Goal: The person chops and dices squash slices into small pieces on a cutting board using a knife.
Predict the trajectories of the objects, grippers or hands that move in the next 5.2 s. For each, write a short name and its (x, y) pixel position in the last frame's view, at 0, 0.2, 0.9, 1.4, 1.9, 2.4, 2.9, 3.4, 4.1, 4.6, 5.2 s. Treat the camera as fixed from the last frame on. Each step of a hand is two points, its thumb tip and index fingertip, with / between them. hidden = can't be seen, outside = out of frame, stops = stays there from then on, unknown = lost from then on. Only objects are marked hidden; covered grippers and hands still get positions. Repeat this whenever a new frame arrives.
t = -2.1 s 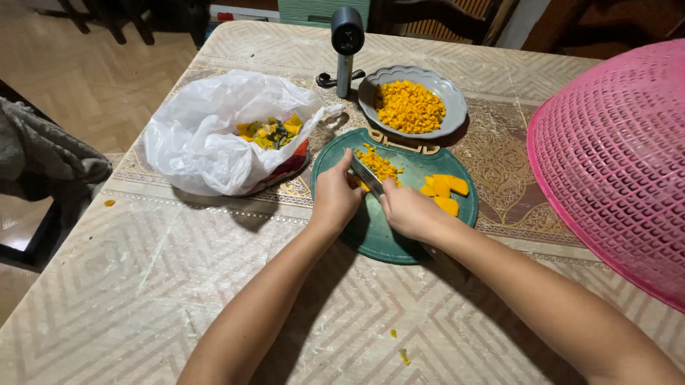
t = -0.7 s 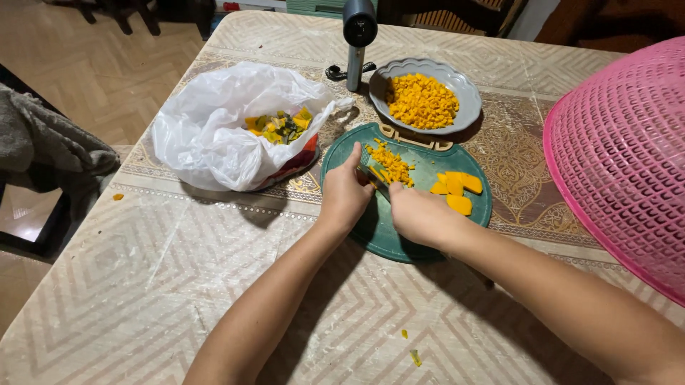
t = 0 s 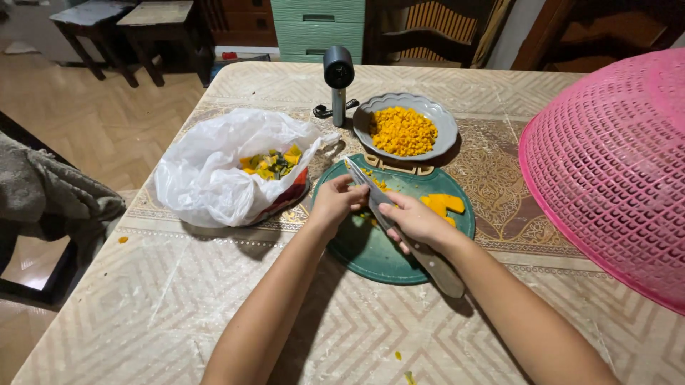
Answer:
kitchen knife: (392, 219) (393, 218) (395, 217) (403, 217) (446, 200) (446, 198) (444, 203) (443, 205) (411, 211) (403, 203) (402, 209)
bunch of squash strips: (362, 203) (362, 193) (364, 196) (363, 195) (367, 199) (373, 204) (369, 204) (368, 202) (371, 200) stops
left hand: (365, 188)/(365, 183) (363, 189)/(356, 172) (355, 198)/(366, 201) (359, 194)/(357, 190) (358, 203)/(364, 181) (371, 220)/(374, 207) (357, 210)/(355, 189) (359, 220)/(351, 196) (365, 215)/(361, 195) (380, 208)/(370, 202) (371, 210)/(369, 194)
right hand: (383, 207)/(371, 204) (385, 205)/(374, 198) (402, 227)/(388, 200) (421, 229)/(399, 209) (457, 217)/(449, 202) (459, 215)/(447, 198) (456, 217)/(443, 200) (455, 218)/(444, 198) (418, 223)/(414, 209) (406, 214)/(404, 196) (403, 220)/(409, 208)

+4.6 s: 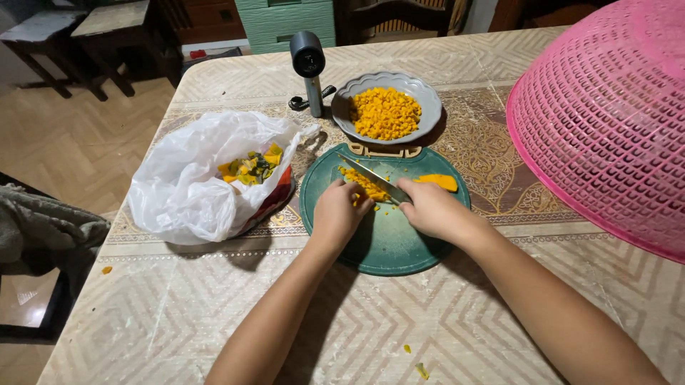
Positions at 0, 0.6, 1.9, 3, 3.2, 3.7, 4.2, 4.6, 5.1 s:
kitchen knife: (396, 195) (397, 201) (409, 213) (397, 212) (397, 204) (398, 216) (389, 216) (378, 205) (380, 211)
bunch of squash strips: (366, 191) (365, 196) (367, 202) (367, 203) (367, 202) (367, 199) (364, 202) stops
left hand: (373, 203)/(362, 198) (364, 206)/(359, 190) (363, 214)/(346, 197) (377, 220)/(361, 201) (377, 216)/(365, 206) (370, 209)/(365, 207) (363, 208)/(361, 209) (361, 209)/(361, 210) (357, 210)/(360, 208)
right hand: (401, 206)/(397, 186) (399, 213)/(403, 199) (415, 227)/(418, 209) (402, 225)/(405, 211) (400, 215)/(406, 202) (417, 227)/(415, 220) (402, 226)/(406, 221) (384, 215)/(391, 208) (395, 224)/(396, 217)

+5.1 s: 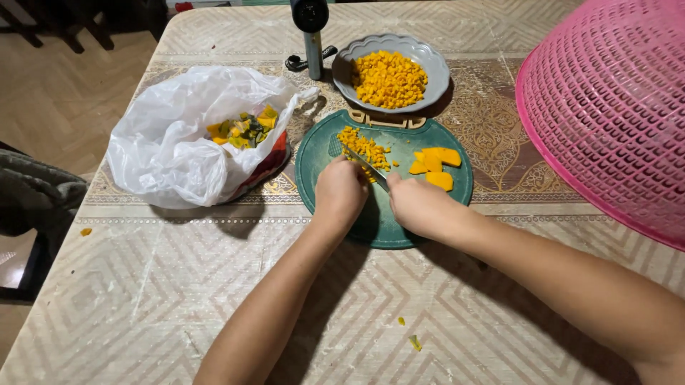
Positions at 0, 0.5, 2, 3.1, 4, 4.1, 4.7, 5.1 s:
left hand: (359, 180)/(361, 178) (359, 178)/(360, 175) (351, 181)/(357, 177) (351, 182)/(354, 180) (346, 182)/(351, 181) (346, 182)/(351, 181) (350, 176)/(347, 178) (357, 179)/(355, 177)
right hand: (397, 196)/(398, 189) (398, 192)/(403, 188) (398, 195)/(399, 193) (383, 191)/(389, 189) (382, 193)/(385, 189) (385, 194)/(387, 190) (382, 175)/(385, 171) (398, 187)/(398, 188)

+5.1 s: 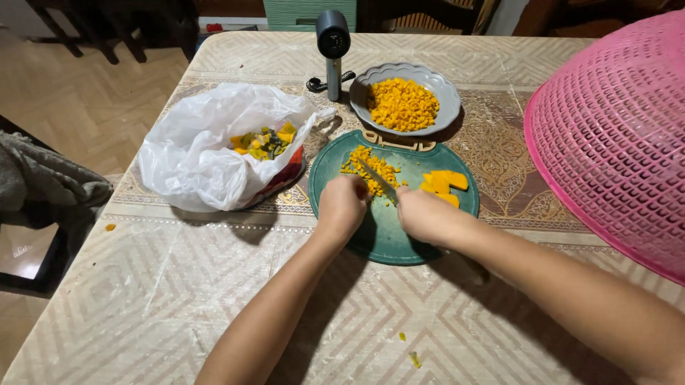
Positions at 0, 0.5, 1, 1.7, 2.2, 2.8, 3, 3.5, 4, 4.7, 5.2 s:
kitchen knife: (392, 196) (391, 192) (397, 186) (388, 196) (391, 188) (377, 197) (381, 193) (385, 200) (410, 180) (422, 175) (422, 189)
pile of diced squash: (372, 170) (372, 170) (372, 170) (372, 170) (372, 170) (372, 170) (372, 170) (372, 170) (380, 163) (387, 163) (394, 167)
left hand: (368, 194)/(366, 192) (366, 193)/(363, 188) (364, 184)/(360, 181) (357, 190)/(354, 184) (338, 188)/(341, 188) (362, 192)/(358, 187) (362, 192)/(357, 184) (342, 172)/(344, 163) (385, 183)/(370, 150) (411, 197)/(403, 180) (388, 179)/(389, 176)
right hand: (406, 204)/(406, 205) (408, 206)/(407, 216) (404, 197)/(404, 204) (405, 210)/(403, 213) (401, 200)/(405, 207) (390, 215)/(389, 207) (391, 207)/(387, 201) (389, 210)/(399, 208) (413, 185)/(418, 191) (423, 178)/(425, 188) (424, 198)/(424, 176)

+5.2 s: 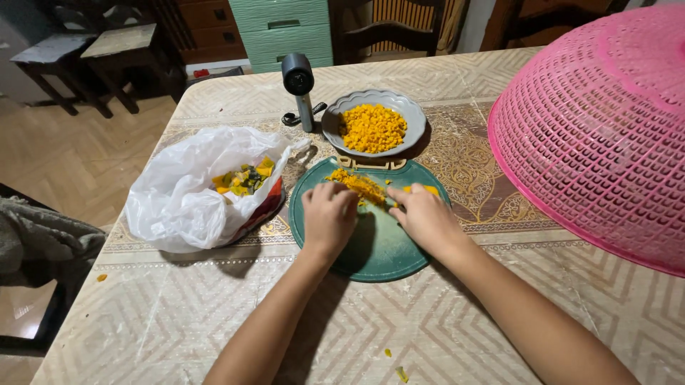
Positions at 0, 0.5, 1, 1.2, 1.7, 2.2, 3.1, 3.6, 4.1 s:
kitchen knife: (391, 203) (394, 209) (397, 209) (401, 202) (438, 181) (428, 183) (385, 208) (376, 218) (373, 219)
squash slice: hidden hidden hidden hidden (428, 211) (413, 198) (348, 209) (343, 207) (340, 206)
left hand: (356, 199)/(356, 196) (366, 191)/(375, 193) (355, 181)/(368, 178) (358, 173)/(369, 169) (417, 206)/(415, 196) (405, 202)/(404, 189) (349, 208)/(348, 202) stops
right hand: (393, 212)/(391, 191) (408, 220)/(392, 194) (410, 222)/(395, 194) (411, 219)/(401, 191) (440, 199)/(436, 183) (431, 200)/(431, 187) (391, 215)/(398, 211) (382, 224)/(388, 219) (388, 232)/(390, 225)

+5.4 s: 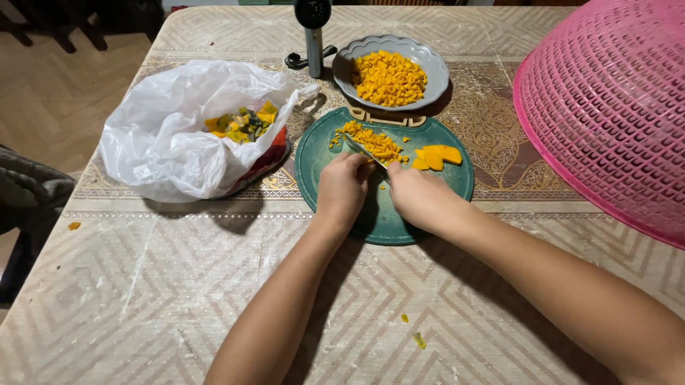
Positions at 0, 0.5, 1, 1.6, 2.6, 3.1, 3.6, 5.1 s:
kitchen knife: (384, 170) (392, 171) (386, 172) (390, 169) (386, 174) (388, 173) (392, 183) (393, 176)
left hand: (373, 164)/(369, 161) (364, 164)/(362, 160) (365, 167)/(364, 159) (368, 164)/(362, 163) (369, 165)/(364, 158) (367, 166)/(360, 164) (368, 165)/(363, 163) (370, 176)/(350, 165)
right hand: (396, 185)/(398, 177) (398, 180)/(407, 178) (400, 184)/(402, 180) (397, 177)/(404, 176) (404, 188)/(401, 182) (394, 181)/(400, 180) (413, 197)/(411, 189) (400, 185)/(408, 184)

